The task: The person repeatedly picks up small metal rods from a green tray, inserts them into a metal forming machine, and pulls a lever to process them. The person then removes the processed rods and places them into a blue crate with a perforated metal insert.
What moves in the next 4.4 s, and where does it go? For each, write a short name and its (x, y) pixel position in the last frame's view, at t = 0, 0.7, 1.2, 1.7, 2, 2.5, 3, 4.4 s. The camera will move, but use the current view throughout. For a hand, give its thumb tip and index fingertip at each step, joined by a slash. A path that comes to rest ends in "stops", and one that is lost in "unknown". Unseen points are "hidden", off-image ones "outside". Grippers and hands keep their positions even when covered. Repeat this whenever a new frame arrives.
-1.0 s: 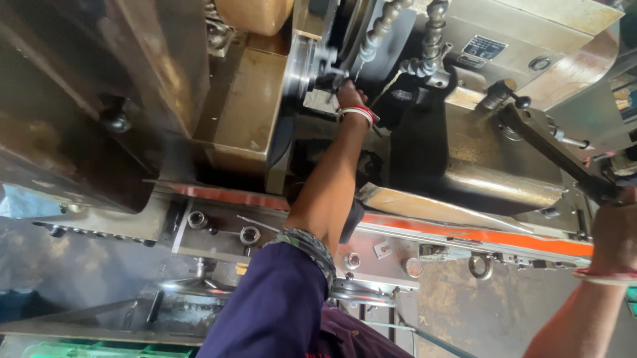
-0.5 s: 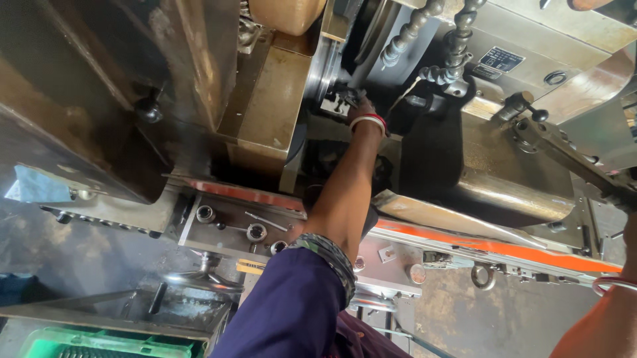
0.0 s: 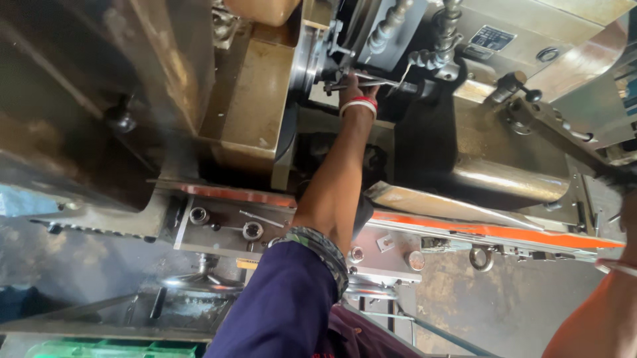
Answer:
long metal lever with black grip: (569, 145) (562, 150) (577, 150) (582, 160) hidden hidden hidden hidden
small square metal gauge: (386, 244) (386, 244) (386, 244) (386, 244) (379, 259) (335, 309) outside outside
steel rod with drive clamp: (348, 87) (348, 86) (347, 86) (361, 114) (313, 189) (171, 346) outside outside
left hand: (348, 66)/(351, 63) (345, 63)/(346, 60) (344, 64)/(346, 61) (356, 89)/(359, 91) (327, 150)/(324, 159) (160, 319)/(178, 310) outside outside
right hand: (628, 191)/(622, 198) (632, 198)/(626, 215) (624, 199)/outside (387, 257)/(388, 250) (371, 253)/(376, 249) (333, 306)/(336, 297) outside outside

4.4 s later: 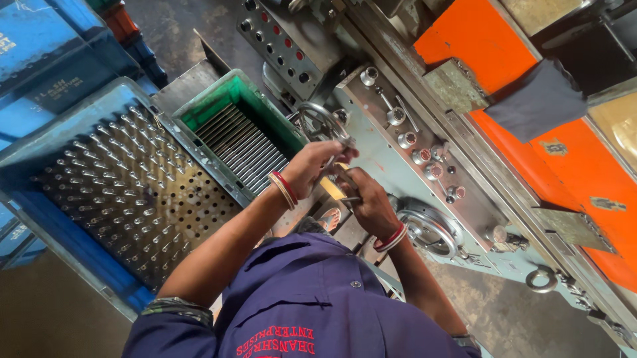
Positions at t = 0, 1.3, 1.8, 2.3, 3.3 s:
small square metal gauge: (344, 185) (340, 177) (352, 182) (411, 187) (475, 192)
steel rod with drive clamp: (329, 162) (316, 140) (351, 168) (348, 168) (322, 97)
left hand: (338, 146)/(352, 152) (326, 126)/(336, 128) (352, 158)/(365, 163) (348, 159)/(357, 165) (337, 93)/(318, 88)
right hand: (341, 186)/(345, 178) (338, 183)/(341, 175) (348, 186)/(348, 168) (338, 181)/(346, 171) (469, 185)/(490, 185)

